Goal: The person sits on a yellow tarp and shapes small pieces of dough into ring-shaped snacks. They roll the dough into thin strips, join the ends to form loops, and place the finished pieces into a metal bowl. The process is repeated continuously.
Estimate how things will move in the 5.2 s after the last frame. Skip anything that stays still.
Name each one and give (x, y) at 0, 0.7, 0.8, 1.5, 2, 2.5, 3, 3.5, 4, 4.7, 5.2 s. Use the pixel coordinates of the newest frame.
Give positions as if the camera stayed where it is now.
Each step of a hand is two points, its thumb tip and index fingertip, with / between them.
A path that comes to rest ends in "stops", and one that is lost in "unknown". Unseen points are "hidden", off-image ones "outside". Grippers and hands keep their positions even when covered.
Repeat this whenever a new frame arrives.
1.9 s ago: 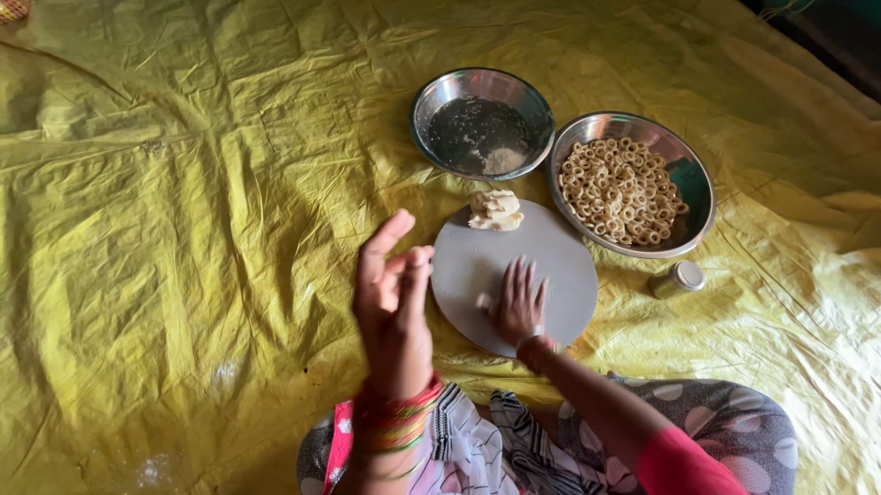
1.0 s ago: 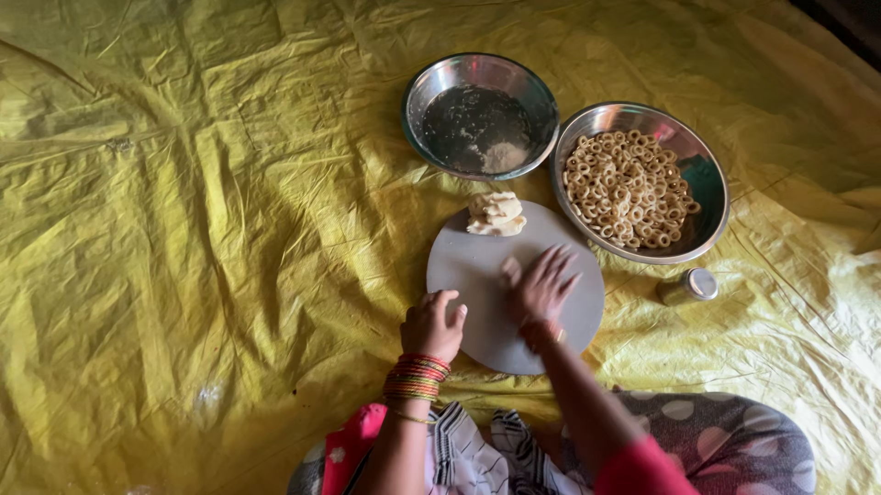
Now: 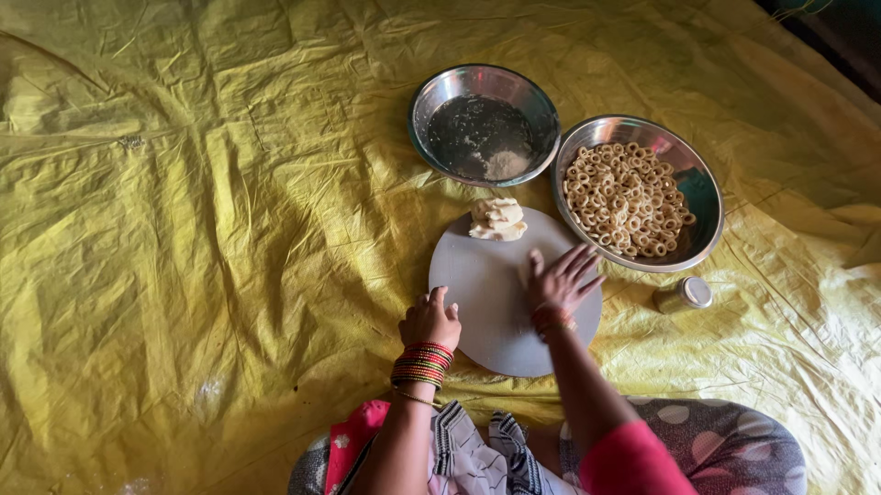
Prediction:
rolled dough strip: (524, 274) (531, 274) (519, 278) (531, 283) (495, 324) (524, 322) (522, 339) (537, 315) (529, 332) (515, 296) (508, 303)
left hand: (453, 307)/(442, 290) (443, 303)/(439, 282) (443, 303)/(440, 282) (448, 298)/(443, 279) (448, 298)/(444, 281) (456, 298)/(445, 284) (454, 288)/(433, 270) (450, 280)/(422, 262) stops
right hand: (535, 250)/(586, 242) (543, 254)/(593, 248) (523, 270)/(574, 258) (539, 282)/(589, 270) (508, 349)/(523, 317) (556, 332)/(564, 319) (466, 316)/(510, 279) (496, 248)/(547, 224) (472, 279)/(521, 248) (507, 289)/(510, 284) (558, 309)/(559, 308)

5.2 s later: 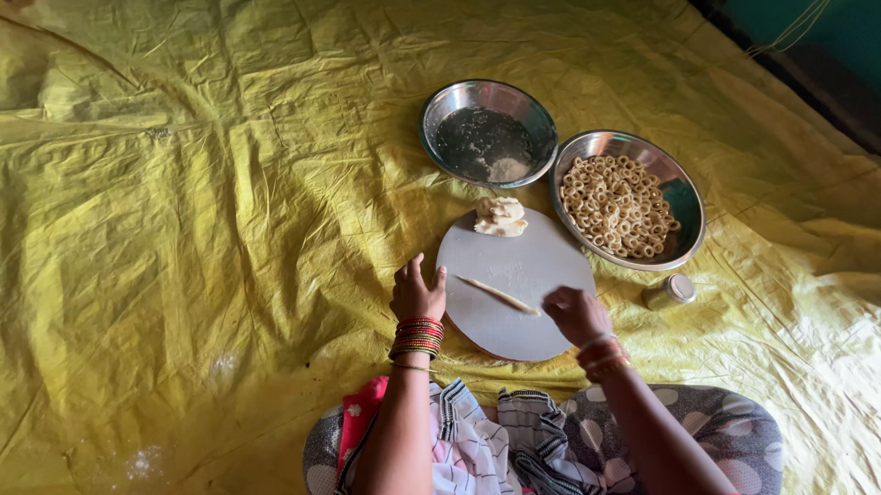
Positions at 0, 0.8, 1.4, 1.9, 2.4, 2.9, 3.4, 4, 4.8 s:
rolled dough strip: (498, 294) (478, 331) (473, 329) (480, 310) (499, 282) (497, 290) (487, 308) (489, 310) (515, 276)
left hand: (444, 267)/(418, 253) (446, 274)/(418, 258) (446, 270)/(417, 256) (447, 273)/(432, 265) (443, 277)/(428, 268) stops
right hand: (545, 300)/(545, 300) (461, 348)/(483, 292) (455, 347)/(478, 296) (472, 313)/(500, 273) (523, 250)/(557, 223) (493, 308)/(527, 273) (484, 356)/(508, 310) (488, 359)/(513, 312) (540, 278)/(573, 257)

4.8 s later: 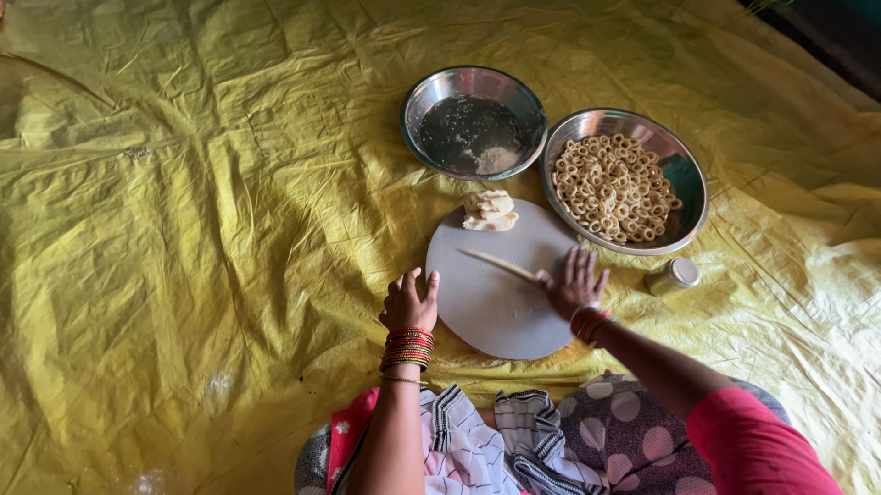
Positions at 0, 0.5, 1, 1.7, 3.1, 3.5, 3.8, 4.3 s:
rolled dough strip: (512, 268) (520, 264) (497, 304) (489, 293) (489, 285) (489, 306) (504, 271) (490, 290)
right hand: (540, 268)/(574, 243) (519, 328)/(549, 292) (525, 245)/(567, 221) (487, 252)/(528, 225) (503, 242)/(535, 206) (486, 347)/(509, 298) (502, 275)/(535, 238) (493, 307)/(522, 265)

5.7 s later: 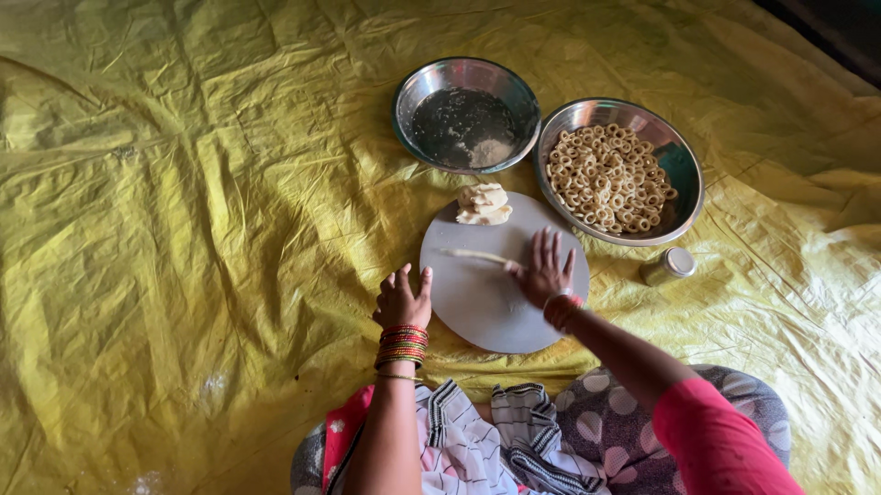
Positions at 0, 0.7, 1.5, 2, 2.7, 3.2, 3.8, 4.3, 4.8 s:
rolled dough strip: (501, 261) (495, 271) (494, 277) (496, 276) (497, 275) (502, 277) (480, 287) (507, 311) (462, 297)
left hand: (431, 269)/(406, 265) (430, 270)/(405, 265) (427, 267)/(404, 263) (427, 268)/(402, 263) (468, 285)/(453, 259) (477, 283)/(473, 281) (486, 288)/(482, 264) (484, 288)/(481, 276) (456, 270)/(451, 256)
right hand: (505, 261)/(538, 229) (517, 338)/(539, 300) (509, 282)/(544, 250) (533, 268)/(568, 241) (541, 275)/(543, 274) (539, 285)/(530, 281) (489, 305)/(483, 276) (506, 296)/(501, 284) (478, 299)/(468, 276)

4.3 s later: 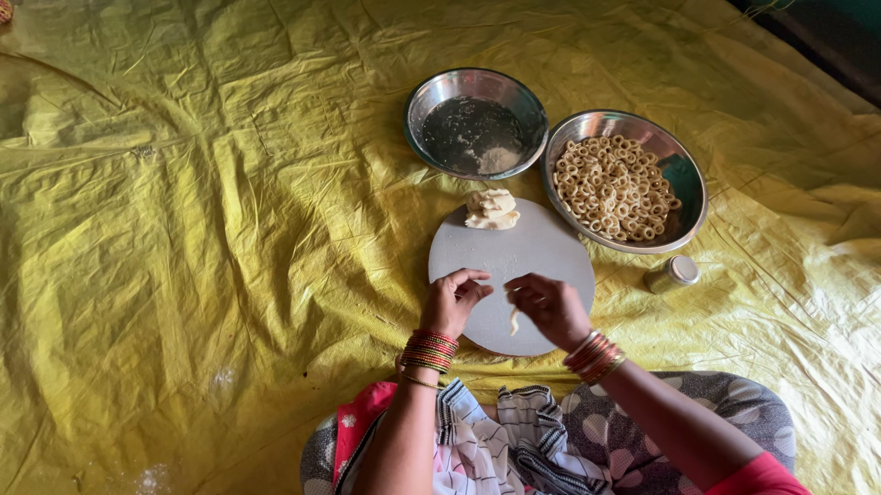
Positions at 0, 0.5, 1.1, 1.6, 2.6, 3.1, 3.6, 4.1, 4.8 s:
rolled dough strip: (513, 313) (470, 300) (514, 284) (514, 284) (515, 279) (504, 247) (517, 304) (504, 305) (510, 290)
small dough scrap: hidden (493, 291) (480, 254) (510, 213) hidden hidden hidden hidden hidden
left hand: (492, 289)/(488, 279) (465, 272)/(460, 259) (446, 263)/(433, 256) (450, 267)/(439, 259) (457, 277)/(447, 268) (455, 276)/(444, 267) (453, 282)/(442, 272) stops
right hand: (513, 298)/(508, 286) (485, 301)/(476, 279) (494, 250)/(490, 249) (518, 220)/(519, 206) (522, 298)/(535, 295) (514, 243)/(518, 239) (556, 293)/(571, 279) (494, 310)/(501, 262) (494, 286)/(518, 240)

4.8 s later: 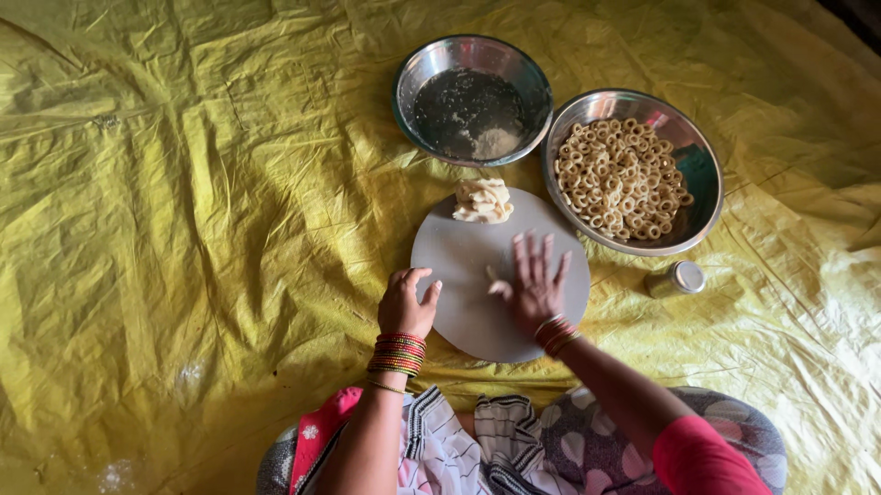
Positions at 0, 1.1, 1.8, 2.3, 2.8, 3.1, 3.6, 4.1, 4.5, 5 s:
rolled dough strip: (504, 287) (507, 287) (526, 281) (494, 309) (479, 323) (479, 323) (479, 323) (479, 323) (478, 330) (464, 346)
left hand: (437, 282)/(426, 271) (439, 283)/(426, 275) (440, 282)/(426, 274) (442, 279)/(428, 270) (440, 274)/(425, 264) (440, 268)/(422, 257) (442, 262)/(422, 250) stops
right hand: (487, 283)/(517, 234) (505, 273)/(538, 231) (555, 241)/(597, 216) (475, 362)/(503, 313) (479, 234)/(526, 196) (445, 294)/(456, 246) (444, 292)/(453, 242) (508, 210)/(553, 174) (466, 315)/(497, 272) (442, 346)/(470, 293)

